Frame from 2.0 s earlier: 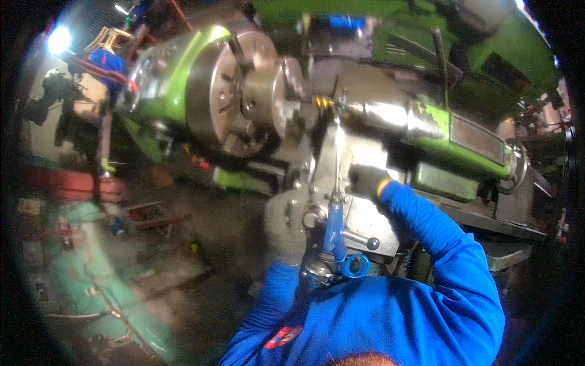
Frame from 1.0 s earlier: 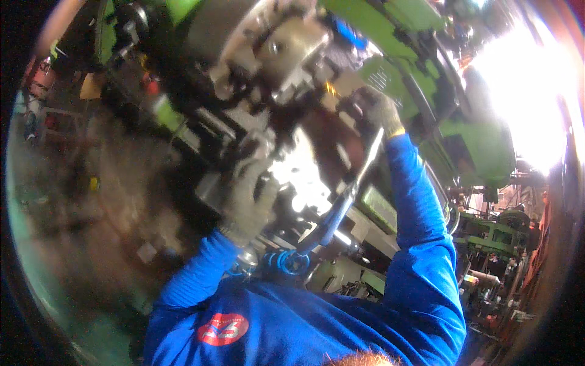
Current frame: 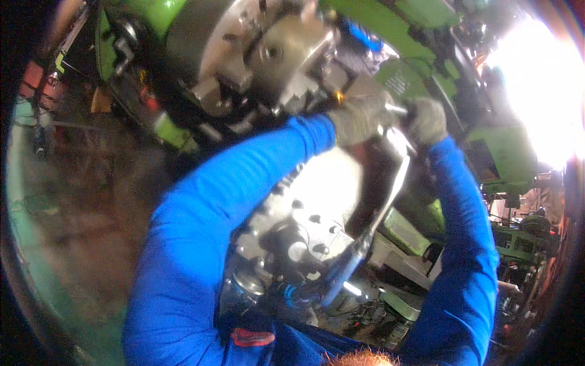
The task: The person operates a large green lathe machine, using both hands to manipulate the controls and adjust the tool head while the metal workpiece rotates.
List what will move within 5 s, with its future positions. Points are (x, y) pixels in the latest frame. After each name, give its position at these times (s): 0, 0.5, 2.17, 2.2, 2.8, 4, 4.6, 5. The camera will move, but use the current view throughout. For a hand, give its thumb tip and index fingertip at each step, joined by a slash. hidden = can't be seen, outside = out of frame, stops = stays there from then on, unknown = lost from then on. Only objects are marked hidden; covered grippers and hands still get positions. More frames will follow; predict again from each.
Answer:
short steel rod: (396, 109) (434, 58) hidden hidden hidden (384, 215) (418, 105) hidden
left hand: (385, 126)/(399, 116) (367, 116)/(376, 108) (323, 148)/(321, 145) (323, 149)/(321, 145) (328, 154)/(325, 148) (354, 145)/(335, 142) (349, 126)/(349, 137) (335, 128)/(334, 126)
right hand: (396, 112)/(404, 109) (410, 64)/(410, 58) (349, 176)/(348, 173) (354, 176)/(351, 176) (364, 186)/(361, 178) (385, 197)/(364, 189) (416, 113)/(408, 98) (382, 107)/(376, 106)

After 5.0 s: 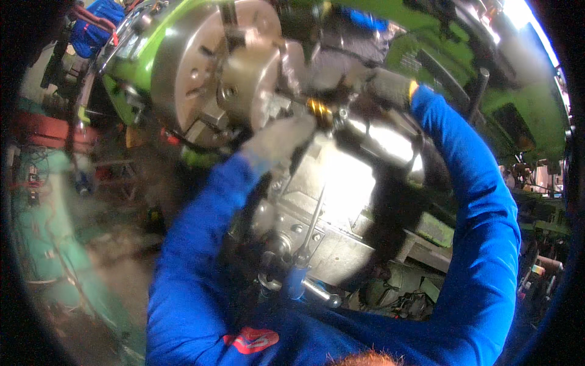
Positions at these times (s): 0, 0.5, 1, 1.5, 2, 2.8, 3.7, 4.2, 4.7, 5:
blue air blow gun with long metal nozzle: (298, 273) (298, 273) (298, 273) (298, 273) (298, 273) (287, 265) (296, 269) stops
left hand: (311, 136)/(316, 132) (251, 227)/(251, 212) (250, 224)/(250, 210) (255, 225)/(251, 211) (251, 225)/(248, 212) (248, 229)/(243, 215) (246, 190)/(244, 167) (318, 116)/(324, 116) (327, 102)/(333, 108) (328, 103)/(331, 107)
right hand: (370, 94)/(366, 95) (346, 97)/(343, 97) (360, 99)/(353, 98) (341, 90)/(340, 90) (336, 82)/(341, 93) (357, 115)/(348, 109) (335, 164)/(332, 160) (338, 119)/(325, 118) (347, 121)/(334, 118) (345, 119)/(338, 117)

